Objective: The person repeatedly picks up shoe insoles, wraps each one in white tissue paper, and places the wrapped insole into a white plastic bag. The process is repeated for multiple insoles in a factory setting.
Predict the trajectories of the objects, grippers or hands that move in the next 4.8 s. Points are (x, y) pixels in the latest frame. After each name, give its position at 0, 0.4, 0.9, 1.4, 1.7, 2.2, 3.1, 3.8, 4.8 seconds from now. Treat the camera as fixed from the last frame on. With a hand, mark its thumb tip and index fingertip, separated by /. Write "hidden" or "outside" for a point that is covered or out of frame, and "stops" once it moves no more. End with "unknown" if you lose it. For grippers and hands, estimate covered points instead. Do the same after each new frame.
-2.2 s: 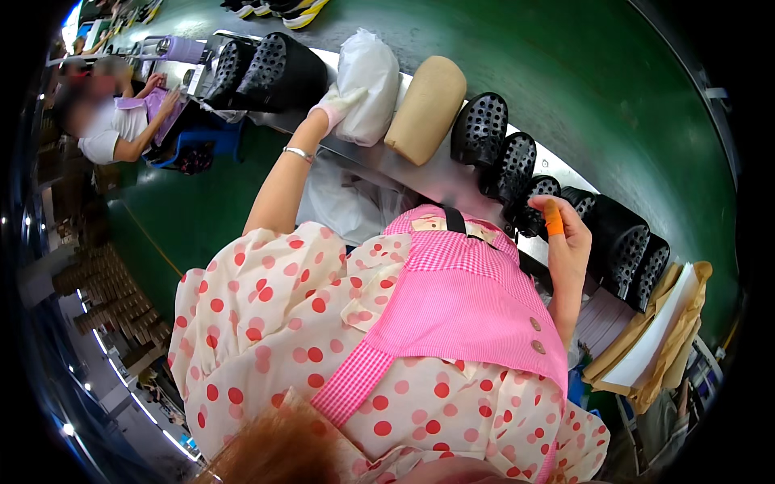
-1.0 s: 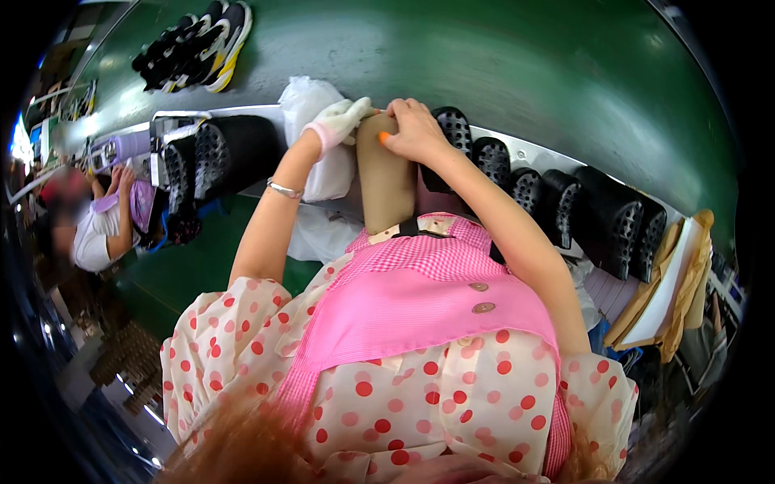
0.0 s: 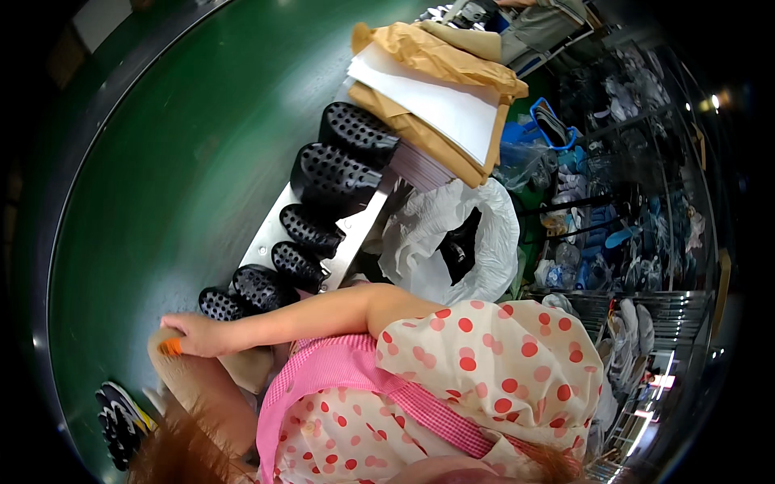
beige shoe insole: (203, 390) (216, 314) (285, 256) (309, 217) (308, 218) (298, 178) (282, 92) (242, 144) (303, 215)
white tissue paper sheet: (430, 103) (430, 103) (450, 114) (446, 105) (447, 82) (354, 222) (294, 272) (257, 375) (370, 262)
left hand: (164, 360)/(164, 344) (180, 332)/(191, 295) (262, 261)/(278, 232) (283, 210)/(299, 188) (280, 214)/(288, 189) (338, 199)/(343, 180) (290, 227)/(275, 190) (204, 191)/(231, 153) (274, 238)/(304, 178)
right hand: (167, 352)/(169, 342) (378, 91)/(376, 84) (410, 97)/(416, 93) (435, 63)/(432, 66) (453, 50)/(441, 46) (353, 237)/(350, 228) (361, 201)/(350, 175) (407, 335)/(380, 329) (314, 78)/(296, 69)

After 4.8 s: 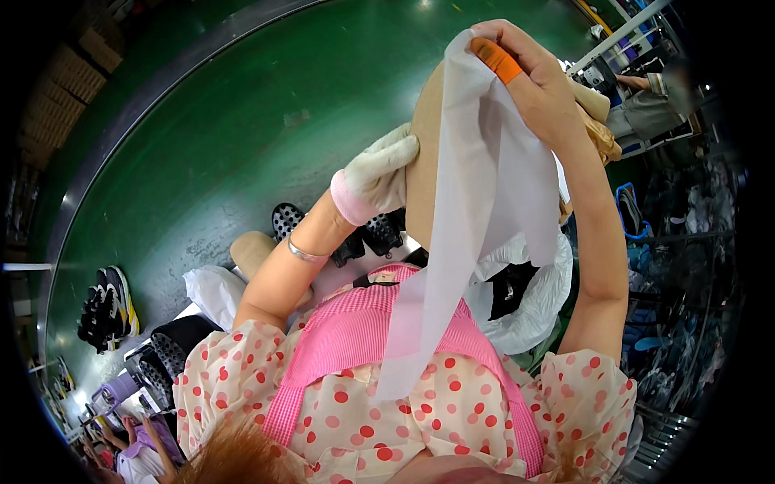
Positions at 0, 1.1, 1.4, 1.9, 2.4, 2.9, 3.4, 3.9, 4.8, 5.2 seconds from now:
white tissue paper sheet: (484, 188) (441, 155) (461, 174) (467, 191) (414, 156) (411, 173) (411, 175) (399, 189) (407, 163) (401, 158)
left hand: (415, 147)/(446, 123) (394, 111)/(389, 118) (365, 84)/(368, 61) (415, 107)/(430, 112) (363, 104)/(375, 103) (373, 112)/(403, 115) (377, 116)/(400, 121) (354, 103)/(379, 105) (353, 111)/(390, 107) (352, 118)/(402, 112)
right hand: (486, 53)/(475, 43) (514, 40)/(510, 51) (498, 54)/(491, 62) (473, 60)/(463, 65) (408, 154)/(408, 118) (440, 129)/(439, 105) (439, 124)/(426, 116) (449, 143)/(423, 142) (448, 150)/(415, 158) (444, 145)/(403, 157)

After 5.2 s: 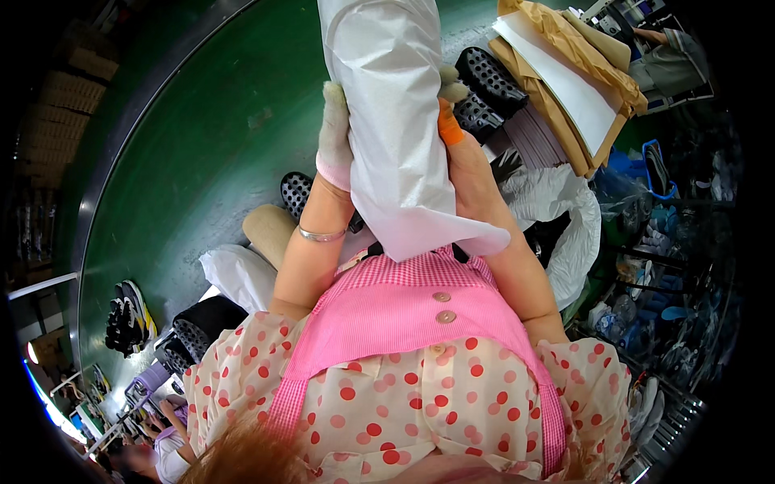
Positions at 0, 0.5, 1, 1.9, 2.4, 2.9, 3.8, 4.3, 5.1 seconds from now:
white tissue paper sheet: (394, 121) (391, 102) (372, 64) (354, 56) (329, 63) (330, 63) (357, 72) (373, 73) (345, 86)
left hand: (321, 83)/(390, 65) (335, 55)/(365, 45) (332, 43)/(364, 39) (299, 45)/(339, 27) (253, 43)/(286, 20) (256, 42)/(289, 22) (257, 50)/(337, 3) (301, 50)/(366, 24) (350, 104)/(386, 77)
right hand: (447, 100)/(399, 119) (404, 146)/(391, 127) (412, 102)/(441, 59) (403, 120)/(413, 95) (397, 111)/(434, 66) (387, 113)/(372, 101) (398, 128)/(385, 114) (427, 138)/(416, 88) (467, 94)/(420, 80)

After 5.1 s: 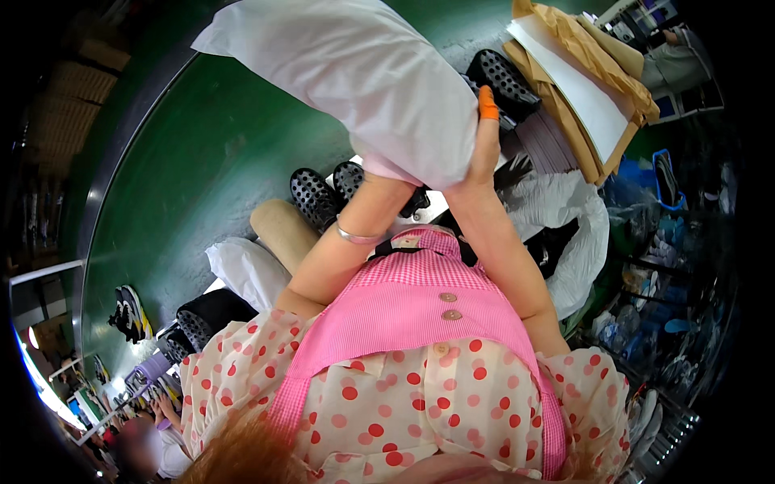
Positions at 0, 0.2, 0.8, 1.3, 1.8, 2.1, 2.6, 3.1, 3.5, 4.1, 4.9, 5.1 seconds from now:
white tissue paper sheet: (369, 79) (410, 62) (448, 90) (416, 84) (375, 76) (340, 123) (253, 250) (247, 268) (248, 262) (237, 261) stops
beige shoe insole: (285, 234) (285, 234) (285, 234) (285, 234) (285, 234) (285, 234) (285, 234) (285, 234) (285, 234) (288, 252) (299, 265) (268, 252)
left hand: (373, 95)/(408, 73) (380, 88)/(386, 70) (351, 8)/(360, 21) (316, 38)/(353, 30) (379, 85)/(396, 74) (321, 140)/(358, 108) (259, 268)/(258, 252) (255, 279)/(255, 291) (263, 271)/(261, 287) (254, 222)/(257, 218) (268, 219)/(279, 230) (241, 215)/(257, 217)
right hand: (482, 92)/(439, 77) (501, 88)/(463, 68) (543, 87)/(509, 74) (488, 98)/(455, 82) (468, 76)/(433, 73) (425, 83)/(392, 88) (350, 168)/(328, 171) (330, 199)/(320, 206) (324, 219)/(314, 220) (283, 229)/(269, 206) (288, 248)/(278, 233) (275, 212)/(271, 204)

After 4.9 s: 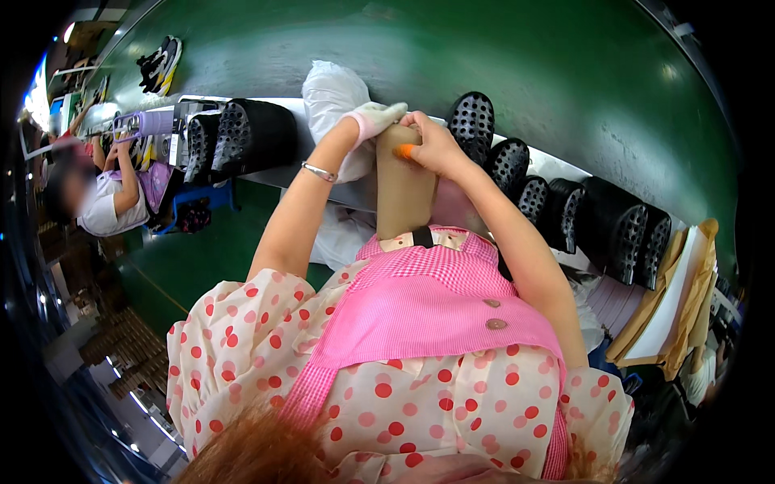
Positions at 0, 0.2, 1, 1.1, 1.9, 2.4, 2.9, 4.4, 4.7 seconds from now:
beige shoe insole: (404, 179) (411, 158) (649, 299) (658, 306) (667, 309) (673, 311) (676, 322) (678, 328) (680, 314)
white tissue paper sheet: (670, 296) (670, 296) (666, 292) (664, 298) (648, 331) (606, 331) (607, 336) (610, 333) (610, 327)
left hand: (407, 106)/(401, 121) (396, 82)/(400, 95) (649, 245)/(652, 229) (662, 267)/(663, 246) (645, 291)/(649, 296) (656, 311)/(659, 307) (650, 335)/(655, 326) (649, 345)/(660, 329) (656, 323)/(661, 314)
right hand: (402, 150)/(406, 128) (441, 123)/(438, 108) (676, 281)/(677, 280) (680, 288)/(680, 286) (644, 342)/(663, 342) (624, 339)/(637, 326) (628, 338)/(650, 331) (632, 342)/(649, 326) (633, 327)/(659, 318)

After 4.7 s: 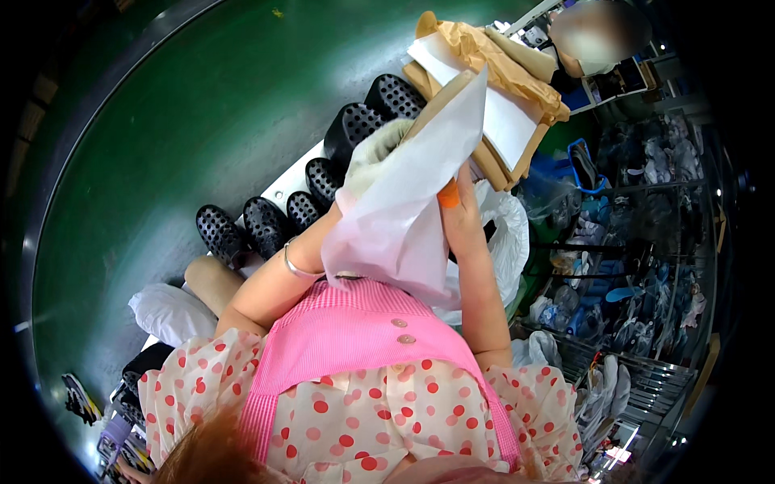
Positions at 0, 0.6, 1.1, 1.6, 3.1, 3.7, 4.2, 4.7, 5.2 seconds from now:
beige shoe insole: (442, 103) (414, 78) hidden hidden hidden hidden hidden hidden hidden
white tissue paper sheet: (409, 206) (384, 191) (411, 166) (397, 173) (375, 194) (434, 176) (454, 192) (432, 191) (407, 192)
left hand: (423, 146)/(429, 132) (390, 96)/(383, 93) (405, 72)/(400, 59) (397, 72)/(381, 41) (357, 97)/(374, 100) (405, 163)/(407, 152) (408, 169)/(412, 175) (419, 137)/(392, 95) (393, 74)/(411, 77)
right hand: (430, 172)/(450, 129) (399, 156)/(440, 120) (388, 161)/(448, 110) (391, 165)/(447, 118) (376, 173)/(406, 130) (465, 139)/(474, 115) (511, 143)/(489, 134) (462, 120)/(478, 102) (461, 114)/(449, 102)

